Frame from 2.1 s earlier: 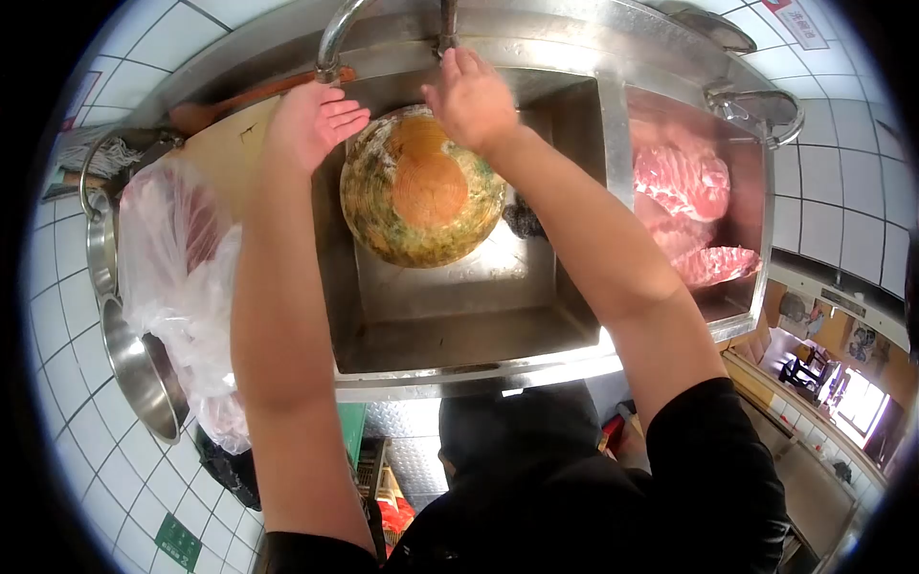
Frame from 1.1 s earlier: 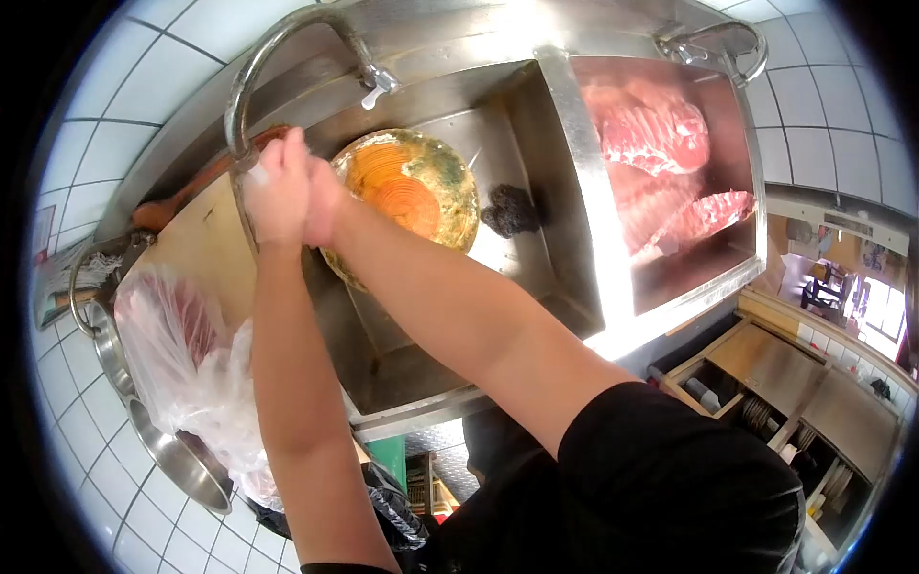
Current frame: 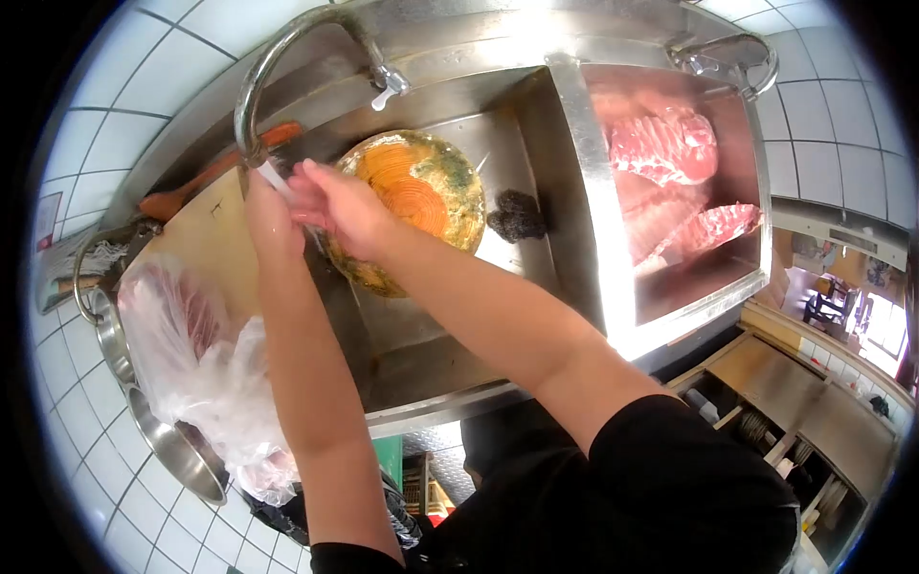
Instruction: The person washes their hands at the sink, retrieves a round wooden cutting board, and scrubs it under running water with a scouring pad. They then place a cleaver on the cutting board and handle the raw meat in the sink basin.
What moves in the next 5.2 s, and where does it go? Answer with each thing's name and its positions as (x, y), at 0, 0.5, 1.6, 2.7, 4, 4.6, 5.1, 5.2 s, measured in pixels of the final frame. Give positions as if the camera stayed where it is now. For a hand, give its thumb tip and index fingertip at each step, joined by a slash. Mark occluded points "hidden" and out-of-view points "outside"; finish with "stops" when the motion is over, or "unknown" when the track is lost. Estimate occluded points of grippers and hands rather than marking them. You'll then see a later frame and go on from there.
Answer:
steel wool scouring pad: (517, 217) (517, 217) (517, 217) (376, 228) (478, 211) (329, 167) (439, 154) (373, 147)
left hand: (258, 161)/(286, 162) (273, 163)/(315, 158) (527, 251)/(513, 220) (394, 221)/(351, 223) (473, 227)/(477, 217) (366, 175)/(357, 172) (408, 156)/(414, 144) (386, 159)/(387, 147)
right hand: (310, 164)/(287, 175) (273, 188)/(284, 188) (551, 144)/(555, 103) (554, 141)/(552, 109) stops

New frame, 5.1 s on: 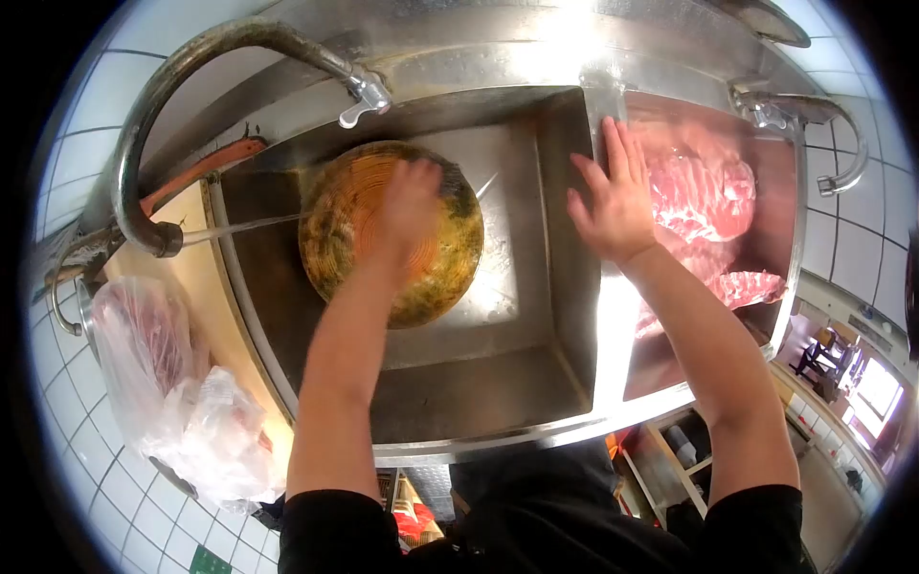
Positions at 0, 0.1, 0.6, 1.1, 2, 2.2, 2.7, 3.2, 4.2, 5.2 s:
steel wool scouring pad: (435, 175) (360, 156) (338, 223) (445, 285) (460, 243) (461, 246) (464, 254) (417, 311) (410, 309) (331, 218)
left hand: (398, 175)/(406, 161) (374, 173)/(376, 158) (356, 238)/(345, 238) (414, 291)/(418, 281) (450, 258)/(452, 248) (411, 187)/(411, 174) (457, 266)/(454, 253) (409, 329)/(415, 313) (397, 322)/(398, 309) (345, 239)/(340, 233)

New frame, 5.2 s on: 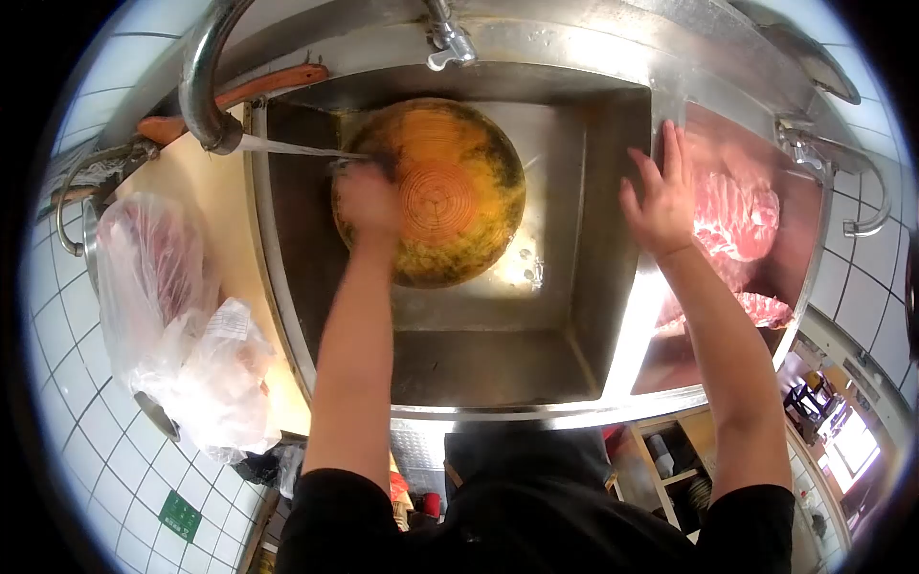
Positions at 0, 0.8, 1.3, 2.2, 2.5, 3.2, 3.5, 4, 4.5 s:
steel wool scouring pad: (370, 166) (409, 261) (470, 250) (372, 200) (345, 186) (364, 202) (373, 209) (392, 226) (401, 233)
left hand: (382, 189)/(378, 182) (412, 276)/(413, 265) (465, 272)/(478, 253) (484, 171)/(482, 168) (362, 205)/(360, 203) (431, 155)/(427, 159) (382, 216)/(383, 211) (401, 222)/(403, 219) (406, 240)/(410, 234)

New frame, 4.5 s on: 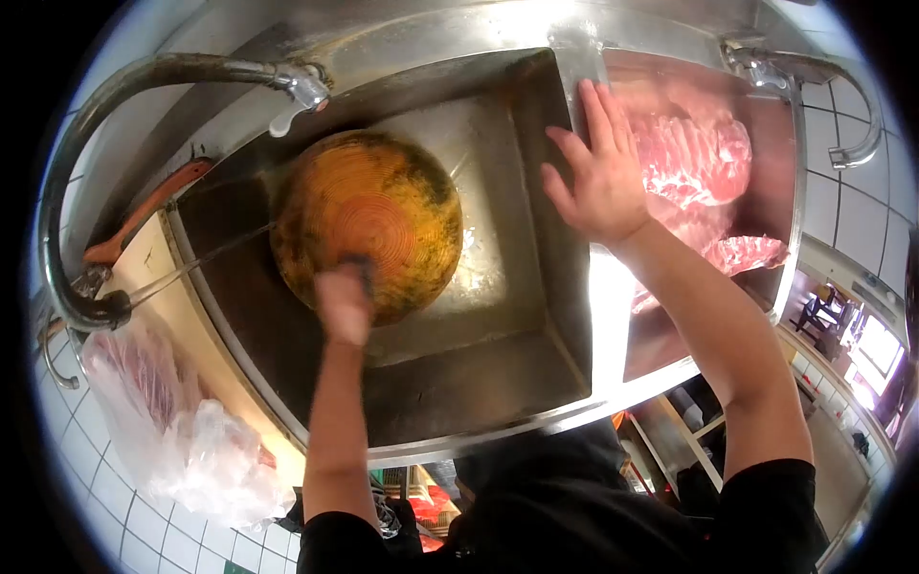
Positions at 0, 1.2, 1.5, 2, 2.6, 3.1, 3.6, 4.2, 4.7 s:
round wooden cutting board: (368, 228) (368, 228) (368, 228) (368, 228) (368, 228) (366, 227) (388, 230) (405, 256) (412, 277)
steel wool scouring pad: (356, 270) (299, 239) (412, 285) (186, 272) (129, 279) stops
chrome faucet handle: (292, 112) (292, 112) (287, 111) (295, 92) (305, 89) stops
left hand: (354, 284)/(356, 277) (298, 257)/(298, 252) (399, 314)/(400, 307) (169, 341)/(142, 339) (248, 342)/(209, 324) (293, 300)/(309, 291) (313, 249)/(280, 245) (330, 248)/(304, 227) (338, 257)/(322, 244)
right hand: (552, 165)/(558, 130) (504, 163)/(527, 105) (281, 154)/(308, 97) (276, 109)/(316, 100) (454, 217)/(471, 213) (452, 263)/(460, 263) (418, 150)/(444, 120) (398, 177)/(423, 160) (369, 195)/(392, 181)

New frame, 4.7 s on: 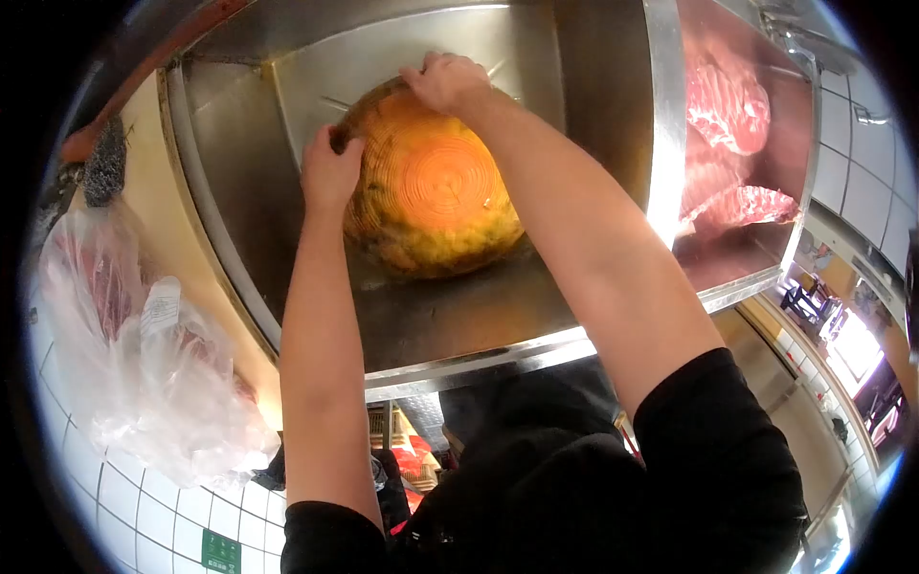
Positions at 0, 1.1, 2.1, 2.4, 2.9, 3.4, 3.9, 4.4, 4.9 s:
round wooden cutting board: (431, 179) (435, 191) (553, 273) (592, 293) (823, 363) (722, 317) (692, 281) (690, 273) (674, 277)
left hand: (358, 138)/(337, 128) (369, 136)/(356, 104) (525, 353)/(514, 294) (584, 389)/(602, 341) unknown
right hand: (405, 73)/(428, 68) (399, 102)/(445, 99) (695, 303)/(712, 256) (735, 310)/(717, 285) (840, 241)/(795, 231) (812, 270)/(775, 260) (788, 257)/(761, 217) (790, 254)/(759, 213) (771, 261)/(765, 235)

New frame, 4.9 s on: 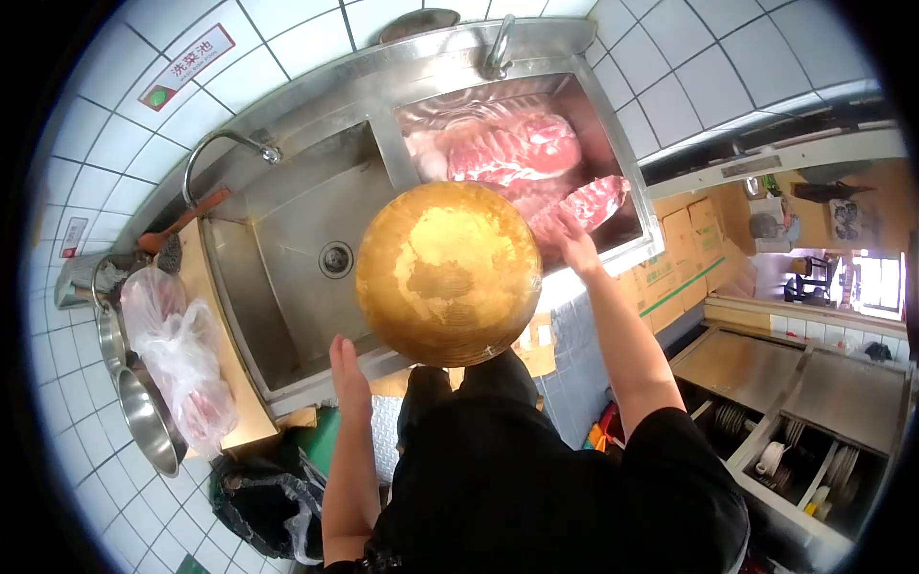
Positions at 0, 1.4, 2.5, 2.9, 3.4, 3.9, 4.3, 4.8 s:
left hand: (344, 343)/(342, 336) (371, 504)/(347, 514) (582, 498)/(581, 500) (547, 547)/(549, 547) (429, 568)/(424, 568) (319, 516)/(305, 514) (217, 479)/(219, 478) (171, 451)/(173, 443)
right hand: (548, 226)/(555, 215) (529, 187)/(533, 156) outside outside (379, 522)/(349, 514) (427, 413)/(405, 390) (494, 423)/(496, 403) (451, 448)/(455, 430)

